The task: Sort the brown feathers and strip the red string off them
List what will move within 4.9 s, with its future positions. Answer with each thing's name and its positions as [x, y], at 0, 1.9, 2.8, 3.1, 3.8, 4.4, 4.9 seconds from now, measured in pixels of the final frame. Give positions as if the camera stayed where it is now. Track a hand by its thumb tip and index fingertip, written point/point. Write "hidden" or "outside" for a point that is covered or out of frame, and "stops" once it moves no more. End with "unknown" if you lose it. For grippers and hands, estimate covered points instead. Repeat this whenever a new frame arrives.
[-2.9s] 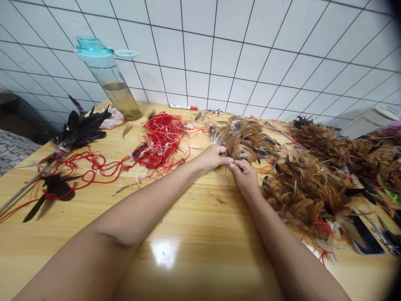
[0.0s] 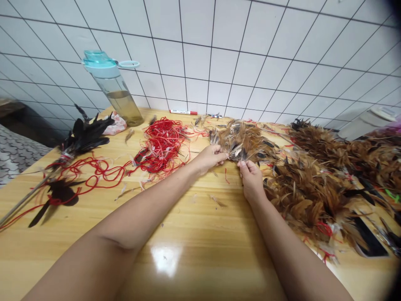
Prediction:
small bunch of brown feathers: [246, 148] hidden [245, 150] [244, 150] [242, 151] [241, 152] [235, 153]
left hand: [230, 156]/[226, 157] [234, 156]/[230, 156] [231, 169]/[225, 167] [228, 160]/[226, 163] [235, 159]/[233, 161] [234, 160]/[234, 161] [235, 166]/[229, 165]

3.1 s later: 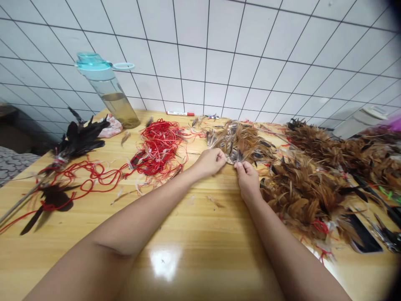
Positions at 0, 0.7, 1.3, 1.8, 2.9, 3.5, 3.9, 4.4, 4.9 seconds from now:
small bunch of brown feathers: [241, 150] [238, 152] [238, 152] [232, 153] [235, 152] [238, 151] [241, 151] [237, 151] [235, 153]
left hand: [225, 161]/[223, 164] [232, 160]/[230, 162] [231, 160]/[231, 162] [232, 166]/[226, 166] [233, 162]/[230, 160] [223, 159]/[224, 161] [226, 160]/[227, 163] stops
right hand: [237, 163]/[235, 168] [233, 164]/[232, 170] [231, 165]/[232, 172] [229, 170]/[229, 174] [232, 166]/[231, 171] unknown

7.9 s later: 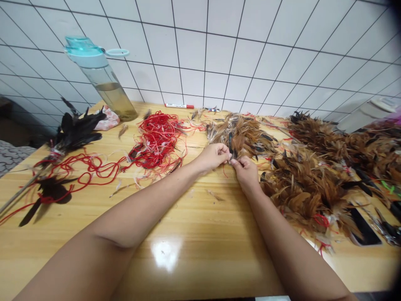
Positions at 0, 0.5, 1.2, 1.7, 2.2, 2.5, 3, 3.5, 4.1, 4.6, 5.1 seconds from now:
left hand: [232, 156]/[229, 157] [226, 152]/[225, 153] [226, 155]/[221, 154] [219, 153]/[219, 155] [229, 157]/[228, 156] [228, 157]/[228, 156] [227, 159]/[232, 155] [231, 156]/[229, 149] [233, 154]/[229, 148] [232, 153]/[229, 147] [230, 157]/[231, 159]

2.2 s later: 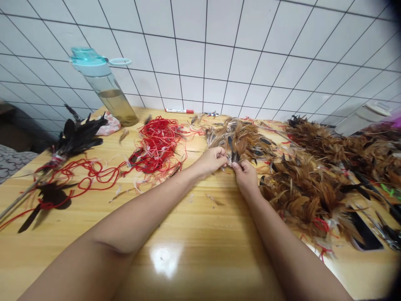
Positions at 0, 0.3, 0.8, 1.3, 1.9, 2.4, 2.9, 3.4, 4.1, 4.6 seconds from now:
left hand: [228, 161]/[227, 160] [228, 161]/[227, 160] [226, 163]/[231, 159] [230, 160]/[228, 153] [232, 158]/[228, 153] [231, 157]/[228, 151] [229, 162]/[230, 163] [225, 160]/[226, 164] stops

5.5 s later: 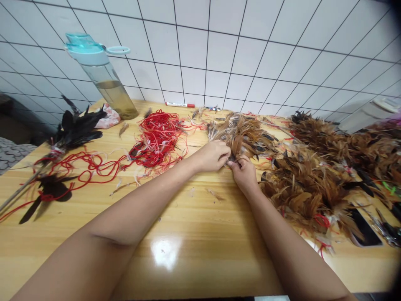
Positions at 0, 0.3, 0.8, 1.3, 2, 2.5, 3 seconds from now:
left hand: [227, 157]/[226, 161] [226, 153]/[228, 154] [222, 148]/[222, 150] [236, 163]/[229, 163] [234, 154]/[227, 156] [237, 159]/[232, 161] [236, 153]/[231, 156]
right hand: [229, 161]/[233, 167] [231, 162]/[231, 166] [236, 158]/[238, 165] [234, 162]/[231, 166] [231, 159]/[228, 160] [231, 161]/[231, 167] [231, 158]/[229, 161]

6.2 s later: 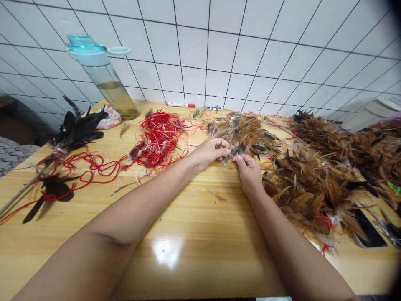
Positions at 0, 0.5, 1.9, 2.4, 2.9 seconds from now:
left hand: [231, 152]/[229, 150] [235, 154]/[230, 153] [236, 155]/[230, 152] [235, 158]/[231, 161] [233, 143]/[229, 145]
right hand: [237, 155]/[233, 160] [236, 156]/[232, 158] [234, 160]/[231, 167] [228, 167]/[223, 164] [239, 156]/[235, 162]

